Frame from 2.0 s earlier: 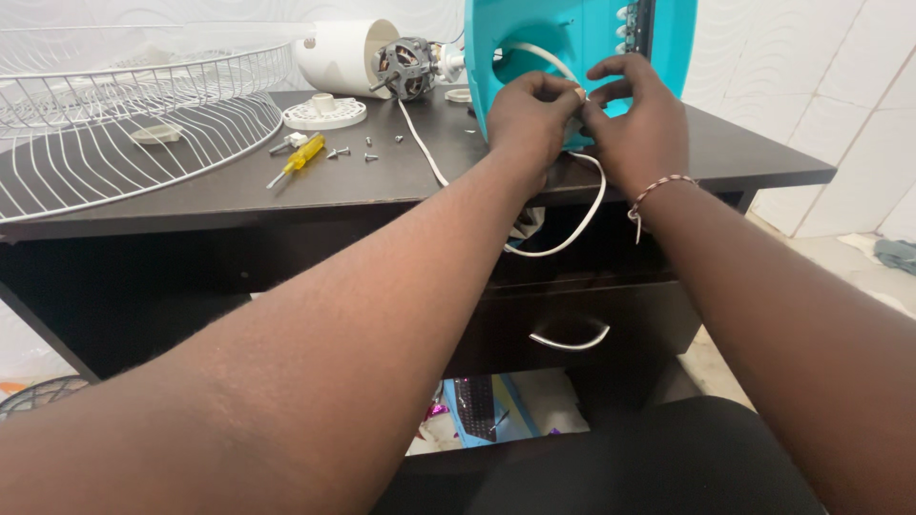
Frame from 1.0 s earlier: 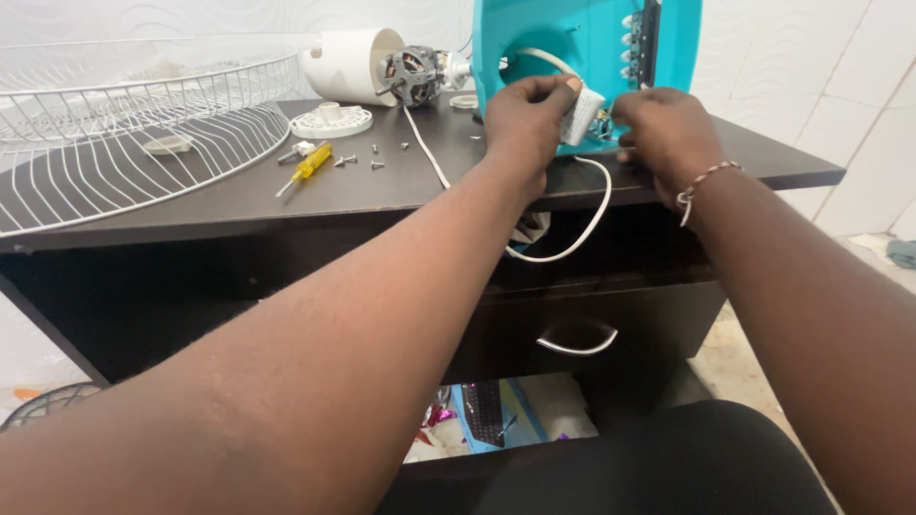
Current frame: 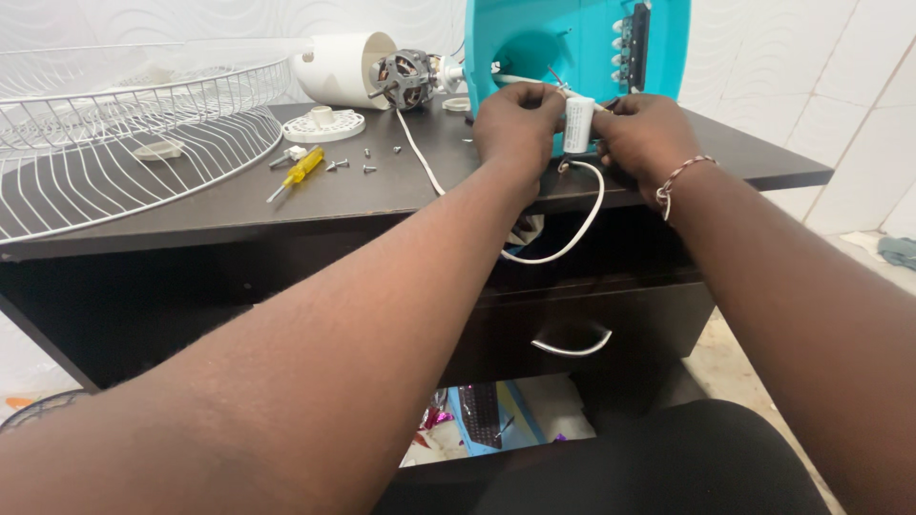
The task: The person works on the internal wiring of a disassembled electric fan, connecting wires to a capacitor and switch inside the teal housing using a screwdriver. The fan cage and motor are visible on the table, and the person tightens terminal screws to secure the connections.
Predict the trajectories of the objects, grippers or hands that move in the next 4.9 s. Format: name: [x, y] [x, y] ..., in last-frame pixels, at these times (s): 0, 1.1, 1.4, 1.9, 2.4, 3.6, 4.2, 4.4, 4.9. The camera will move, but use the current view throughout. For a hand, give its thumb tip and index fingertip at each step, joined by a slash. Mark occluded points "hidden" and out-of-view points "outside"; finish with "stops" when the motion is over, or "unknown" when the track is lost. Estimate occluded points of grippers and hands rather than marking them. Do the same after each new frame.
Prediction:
white cylindrical capacitor: [578, 124] [591, 155] [626, 169] [612, 141] [581, 93] [553, 95] [562, 100] [561, 100] [569, 105]
white sleeved cable with coloured wires: [551, 86] [591, 89] [595, 83] [602, 62] [592, 55] [590, 52] [599, 72] [600, 73] [594, 89]
left hand: [562, 97]/[557, 96] [615, 110]/[566, 99] [644, 152]/[575, 107] [622, 156]/[585, 154] [575, 85]/[562, 108] [524, 77]/[549, 108] [535, 79]/[556, 111] [534, 77]/[556, 109] [544, 116]/[544, 105]
right hand: [584, 112]/[590, 129] [614, 99]/[612, 106] [629, 89]/[627, 95] [650, 76]/[635, 87] [632, 50]/[627, 17] [689, 51]/[692, 31] [652, 48]/[645, 16] [625, 90]/[612, 57] [640, 87]/[633, 91]

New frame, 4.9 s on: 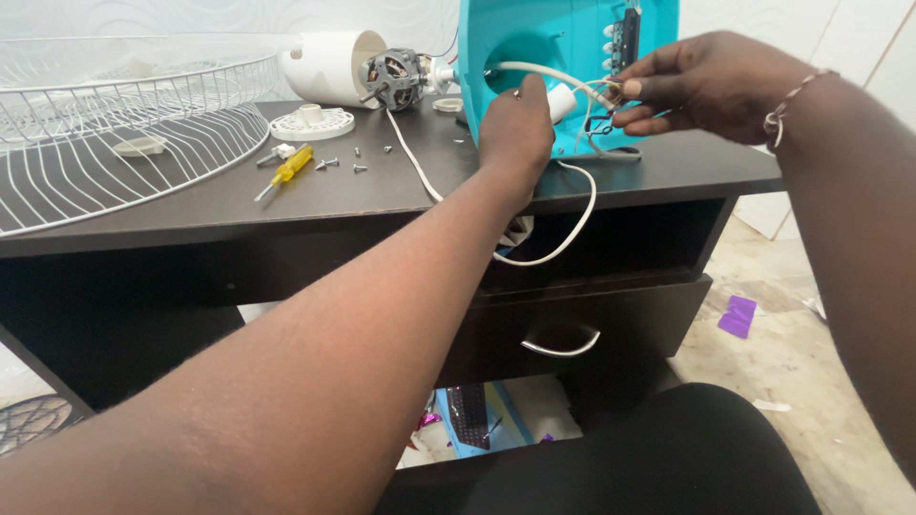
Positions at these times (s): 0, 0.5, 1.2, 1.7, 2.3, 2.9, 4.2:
white cylindrical capacitor: [558, 103] [560, 106] [565, 103] [562, 102] [537, 89] [548, 87] [561, 98]
white power cord: [561, 250] [561, 250] [561, 250] [561, 250] [561, 250] [561, 250] [470, 233]
white sleeved cable with coloured wires: [584, 87] [594, 94] [603, 95] [597, 69] [591, 94] [595, 85] [590, 62]
left hand: [534, 114]/[534, 103] [530, 85]/[549, 115] [535, 86]/[550, 114] [534, 85]/[552, 117] [509, 78]/[541, 103] [521, 72]/[545, 86] [550, 81]/[531, 88]
right hand: [629, 87]/[622, 90] [633, 91]/[622, 84] [640, 71]/[633, 55] [675, 59]/[661, 66] [659, 37]/[634, 63] [611, 152]/[610, 130] [598, 133]/[588, 128]

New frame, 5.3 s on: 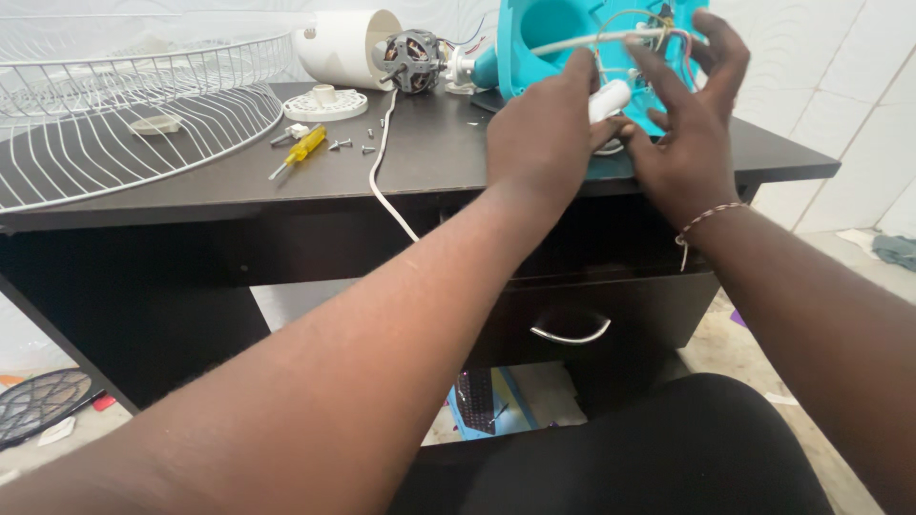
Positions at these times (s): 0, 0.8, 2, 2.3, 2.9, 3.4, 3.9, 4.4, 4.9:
white cylindrical capacitor: [608, 100] [670, 46] [645, 56] [645, 58] [629, 67] [673, 42] [679, 57] [667, 62] [675, 58]
white power cord: [398, 217] [472, 224] [437, 195] [432, 201] [417, 212] [422, 209] [444, 193] [320, 207] [320, 207]
white sleeved cable with coloured wires: [618, 36] [592, 55] [590, 60] [592, 58] [577, 64] [561, 71] [562, 72] [587, 99] [579, 108]
left hand: [626, 120]/[588, 81] [473, 138]/[444, 109] [506, 139]/[500, 111] [517, 155]/[504, 136] [422, 53]/[414, 54] [369, 52]/[377, 52] [543, 28]/[519, 44] [575, 109]/[579, 87] [579, 86]/[571, 78]
right hand: [626, 125]/[641, 54] [652, 76]/[665, 60] [634, 83]/[638, 79] [634, 84]/[638, 81] [625, 94]/[622, 89] [670, 53]/[636, 78] [661, 59]/[645, 77] [682, 42]/[650, 66] [624, 83]/[619, 93]

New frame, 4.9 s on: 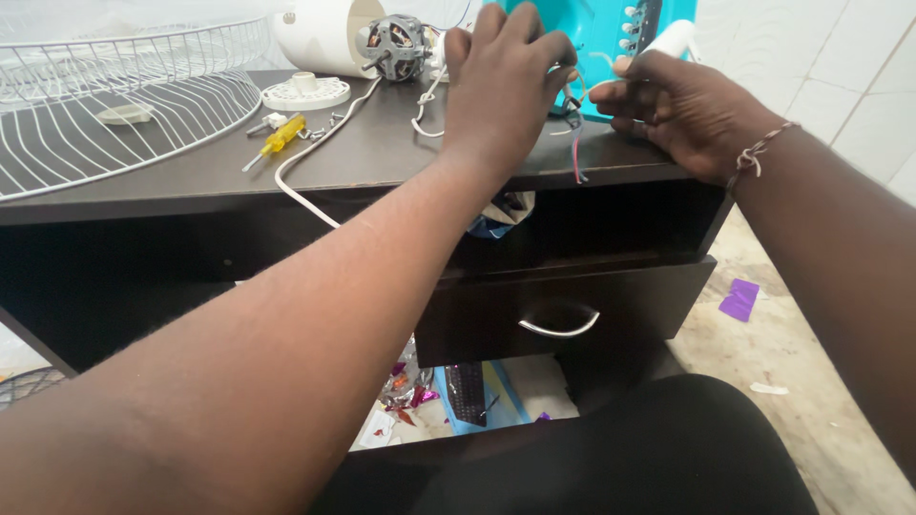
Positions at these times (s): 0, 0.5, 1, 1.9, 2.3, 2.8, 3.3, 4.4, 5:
white cylindrical capacitor: [670, 44] [660, 52] [677, 53] [688, 45] [678, 53] [668, 56] [648, 61] [668, 69] [660, 60]
white sleeved cable with coloured wires: [571, 97] [581, 86] [597, 103] [568, 69] [574, 67] [566, 69] [572, 86] [584, 85] [560, 60]
left hand: [571, 74]/[562, 66] [563, 99]/[581, 75] [567, 114]/[595, 91] [569, 98]/[593, 88] [588, 116]/[614, 91] [585, 100]/[558, 94] [589, 104]/[591, 33] [565, 70]/[561, 48] [597, 116]/[557, 130]
right hand: [617, 71]/[612, 81] [602, 90]/[613, 82] [639, 70]/[626, 77] [644, 62]/[631, 45] [633, 81]/[628, 48] [627, 82]/[619, 57] [608, 91]/[600, 78] [649, 49]/[627, 68] [660, 41]/[643, 53]

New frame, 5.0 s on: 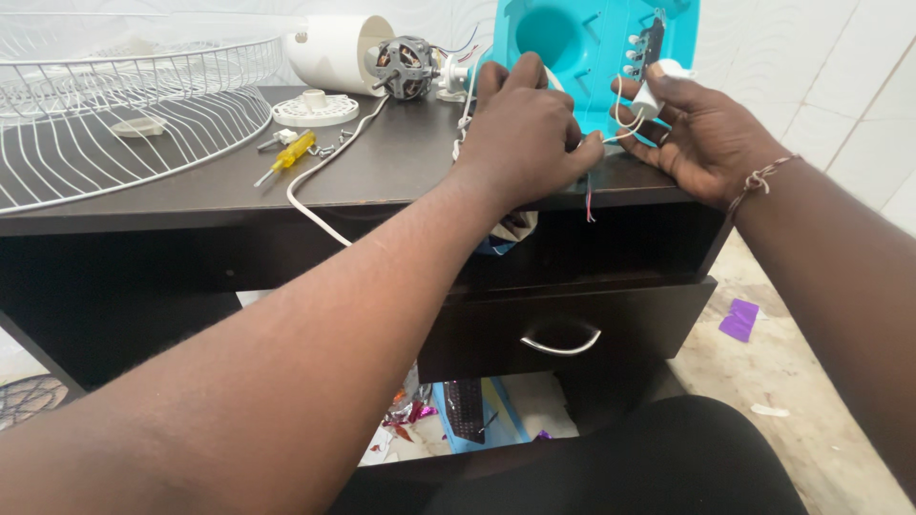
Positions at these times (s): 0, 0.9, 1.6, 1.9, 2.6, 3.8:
white cylindrical capacitor: [657, 89] [662, 92] [665, 87] [657, 94] [658, 101] [636, 142]
white sleeved cable with coloured wires: [561, 89] [590, 99] [593, 109] [591, 101] [593, 93] [598, 105]
left hand: [597, 142]/[558, 154] [580, 159]/[608, 116] [590, 117]/[570, 95] [589, 111]/[560, 94] [581, 92]/[555, 82] [580, 105]/[575, 96]
right hand: [657, 71]/[641, 81] [663, 60]/[650, 86] [635, 83]/[632, 88] [624, 85]/[618, 85] [638, 128]/[622, 91] [624, 108]/[616, 119]

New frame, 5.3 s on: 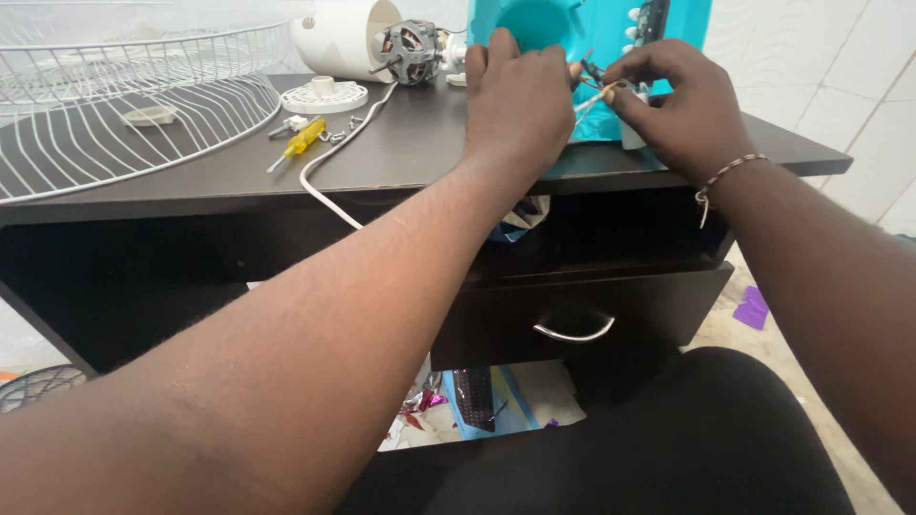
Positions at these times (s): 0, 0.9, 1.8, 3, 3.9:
white cylindrical capacitor: [633, 129] [635, 94] hidden hidden hidden
teal fan base housing: [590, 50] [590, 50] [590, 50] [593, 67] [588, 69]
white power cord: [329, 203] [329, 203] [329, 203] [329, 203] [464, 183]
white sleeved cable with coloured wires: [590, 74] [585, 41] [609, 36] [604, 70] [593, 62]
left hand: [573, 71]/[551, 81] [567, 40]/[549, 68] [588, 52]/[567, 38] [583, 35]/[579, 40] [563, 71]/[568, 57]
right hand: [606, 103]/[611, 80] [615, 93]/[655, 20] [605, 77]/[646, 53] [611, 58]/[600, 55] [607, 50]/[601, 48]

